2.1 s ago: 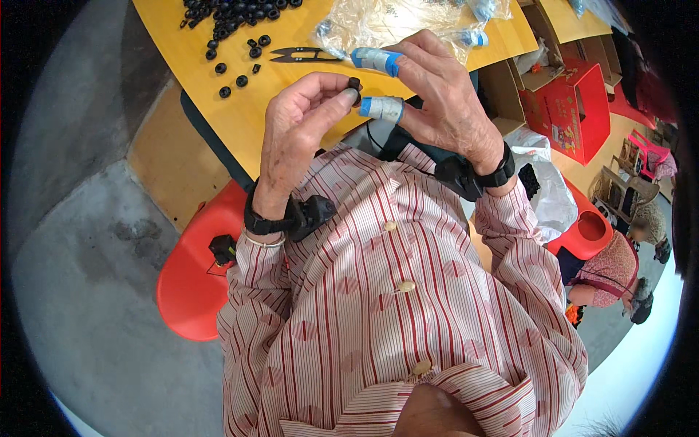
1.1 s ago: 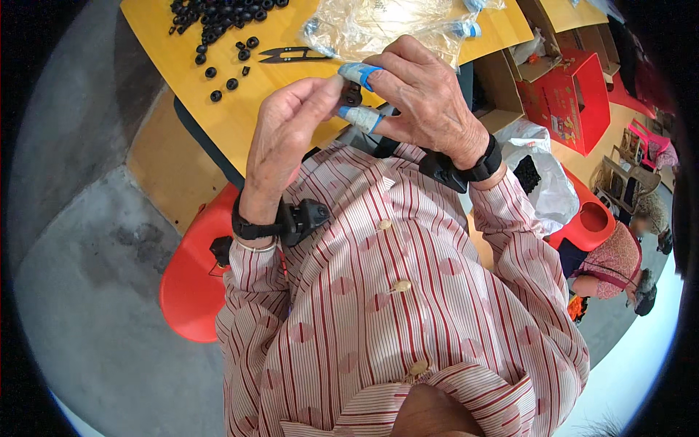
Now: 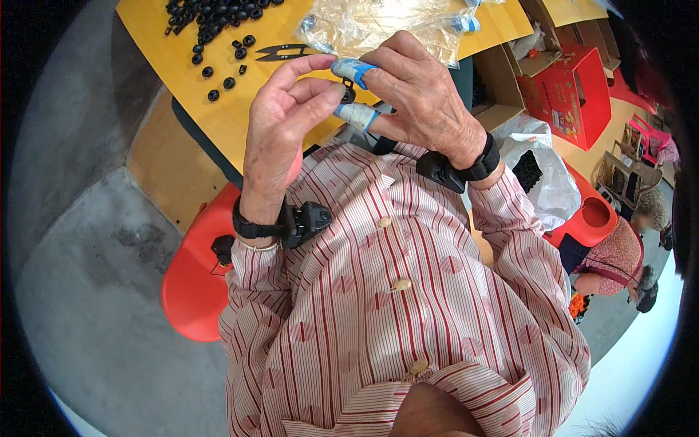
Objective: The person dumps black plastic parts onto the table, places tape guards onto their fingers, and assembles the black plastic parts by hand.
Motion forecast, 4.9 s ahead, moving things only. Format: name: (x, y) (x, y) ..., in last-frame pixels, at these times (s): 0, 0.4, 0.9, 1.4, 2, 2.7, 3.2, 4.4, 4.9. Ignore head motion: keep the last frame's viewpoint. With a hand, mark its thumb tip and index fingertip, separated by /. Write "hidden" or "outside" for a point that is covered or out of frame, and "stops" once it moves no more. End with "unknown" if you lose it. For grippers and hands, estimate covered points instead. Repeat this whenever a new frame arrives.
black plastic cord lock: (347, 92) (351, 94) (349, 87) (360, 96) (355, 105) (361, 115) (366, 115) hidden hidden
left hand: (332, 95)/(329, 61) (336, 91)/(331, 57) (336, 89)/(329, 55) (347, 96)/(342, 62) (373, 146)/(366, 69) (374, 159)/(371, 88) (377, 149)/(380, 85) (288, 122)/(292, 93) (282, 101)/(277, 99)
right hand: (376, 108)/(359, 75) (375, 108)/(359, 77) (379, 104)/(366, 71) (375, 112)/(375, 86) (360, 128)/(373, 93) (366, 143)/(371, 104) (374, 134)/(385, 102) (519, 93)/(526, 84) (513, 86)/(513, 69)

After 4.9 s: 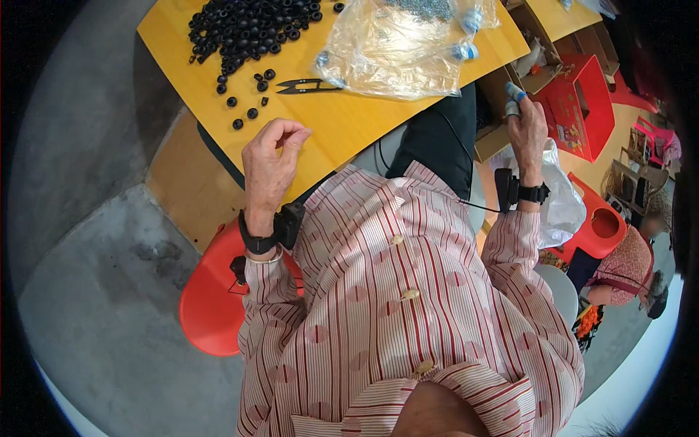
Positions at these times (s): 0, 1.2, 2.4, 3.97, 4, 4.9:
round black plastic cord lock body: hidden (325, 55) (330, 88) (324, 92) (325, 92) (340, 109)
left hand: (302, 131)/(297, 129) (335, 63)/(320, 51) (341, 91)/(326, 81) (315, 98)/(321, 78) (312, 98)/(321, 77) (341, 124)/(335, 95)
right hand: (513, 107)/(513, 90) (397, 97)/(390, 68) (407, 44)/(414, 31) (380, 96)/(368, 37) (379, 96)/(366, 38) (371, 111)/(370, 87)

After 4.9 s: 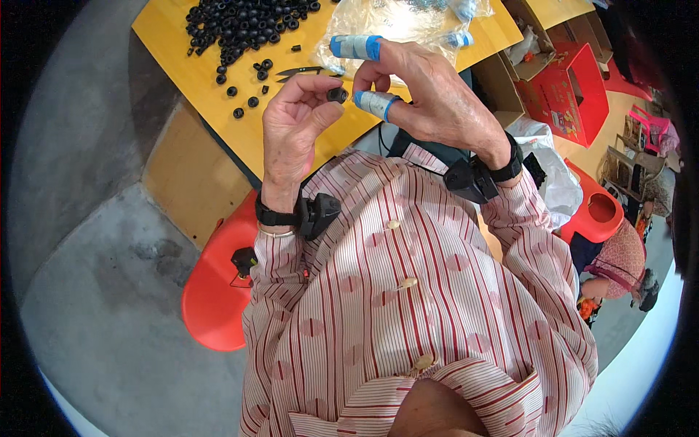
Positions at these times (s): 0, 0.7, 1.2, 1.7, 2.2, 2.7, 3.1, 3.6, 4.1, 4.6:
round black plastic cord lock body: (337, 95) (327, 102) (300, 121) (276, 108) (291, 100) (296, 105) (321, 113) (355, 126) (380, 135) (381, 138)
small black plastic plunger: (296, 48) (296, 48) (296, 48) (300, 59) hidden hidden hidden (394, 129) (401, 141) (396, 133)
small metal spring: (349, 96) (326, 102) (300, 120) (277, 106) (286, 105) (297, 103) (322, 111) (358, 123) hidden hidden
left hand: (339, 110)/(332, 81) (317, 106)/(327, 91) (294, 128)/(300, 115) (275, 115)/(277, 102) (290, 105)/(283, 92) (288, 112)/(288, 98) (325, 121)/(320, 99) (345, 134)/(355, 111) (365, 144)/(379, 118) (370, 141)/(384, 127)
right hand: (368, 96)/(367, 73) (373, 79)/(363, 61) (321, 48)/(307, 35) (320, 58)/(303, 43) (327, 111)/(319, 102) (344, 128)/(322, 91) (365, 137)/(368, 137) (408, 130)/(405, 89) (418, 141)/(410, 89) (405, 137)/(395, 90)

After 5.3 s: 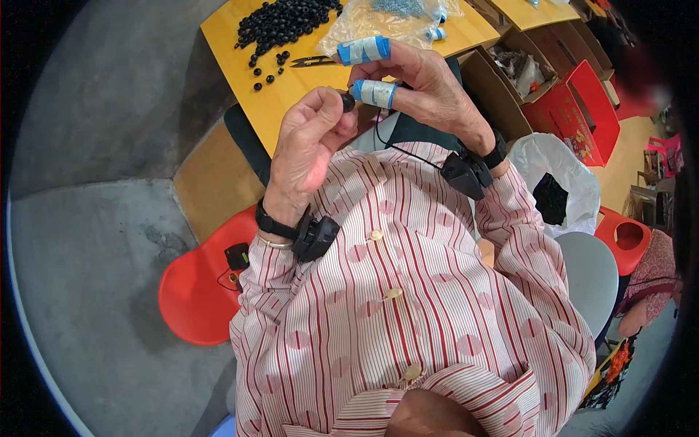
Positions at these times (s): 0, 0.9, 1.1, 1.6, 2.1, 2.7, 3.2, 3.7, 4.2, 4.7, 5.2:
round black plastic cord lock body: (346, 103) (346, 116) (352, 120) (347, 113) (338, 105) (357, 100) (369, 111) (370, 119) (373, 121) (374, 132) (381, 132)
small black plastic plunger: (352, 92) (348, 105) (351, 108) (345, 101) (336, 92) (354, 88) (366, 99) (371, 106) (374, 109) (375, 122) hidden
left hand: (328, 92)/(345, 99) (330, 110)/(340, 113) (337, 116)/(349, 113) (338, 110)/(349, 103) (326, 103)/(339, 94) (346, 99)/(358, 94) (358, 113)/(367, 104) (349, 120)/(362, 111) (358, 131)/(360, 112) (390, 179)/(383, 94) (395, 176)/(392, 100)
right hand: (361, 91)/(344, 57) (360, 100)/(338, 71) (360, 104)/(338, 74) (355, 98)/(338, 71) (361, 112)/(353, 64) (378, 108)/(372, 90) (376, 119)/(369, 89) (369, 125)/(375, 100) (374, 129)/(377, 104) (372, 151)/(384, 119) (379, 152)/(394, 126)

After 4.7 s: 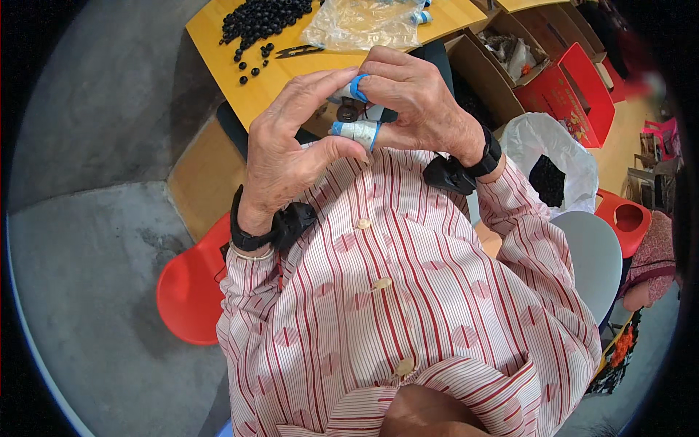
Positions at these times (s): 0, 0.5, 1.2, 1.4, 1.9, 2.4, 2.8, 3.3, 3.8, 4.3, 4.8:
round black plastic cord lock body: (347, 113) (354, 111) (367, 96) (387, 84) hidden hidden hidden hidden hidden hidden hidden
round black plastic cord lock body: (242, 80) (242, 80) (242, 80) (242, 80) (242, 80) (242, 80) (241, 85) (239, 92) (282, 89) (301, 84) (308, 89)
left hand: (367, 159)/(353, 73) (372, 156)/(362, 77) (382, 133)/(379, 65) (371, 112)/(370, 58) (265, 110)/(260, 93) (238, 95)/(235, 90) (230, 86)/(218, 75) (246, 93)/(238, 86) (286, 93)/(280, 87) (305, 90)/(302, 82) (312, 93)/(309, 88)
right hand: (347, 133)/(358, 98) (355, 133)/(367, 105) (380, 110)/(392, 94) (394, 91)/(408, 77) (503, 75)/(507, 69) (511, 81)/(513, 72) (486, 62)/(486, 54) (463, 53)/(460, 43) (388, 7)/(389, 1) (357, 9)/(351, 2) (359, 17)/(362, 13)

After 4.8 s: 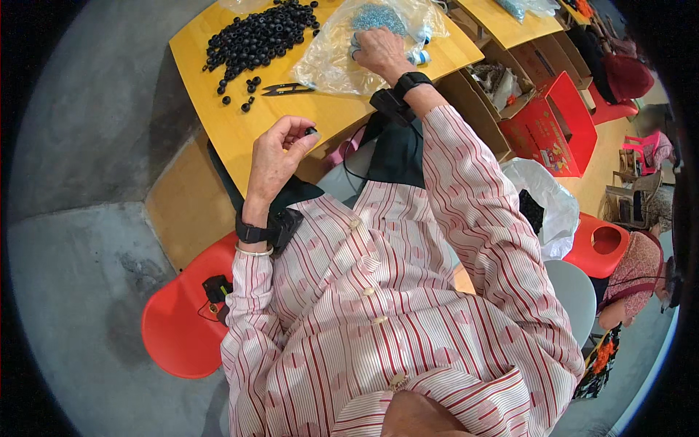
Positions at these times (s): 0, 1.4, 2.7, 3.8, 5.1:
round black plastic cord lock body: (310, 131) (281, 100) (292, 113) (323, 129) (265, 146)
small metal spring: hidden hidden (322, 112) hidden (259, 147)
left hand: (314, 136)/(310, 128) (279, 106)/(272, 95) (282, 123)/(290, 107) (309, 131)/(325, 120) (252, 156)/(260, 142)
right hand: (360, 51)/(363, 46) (305, 118)/(299, 98) (337, 118)/(334, 103) (360, 126)/(349, 111) (313, 88)/(304, 80)

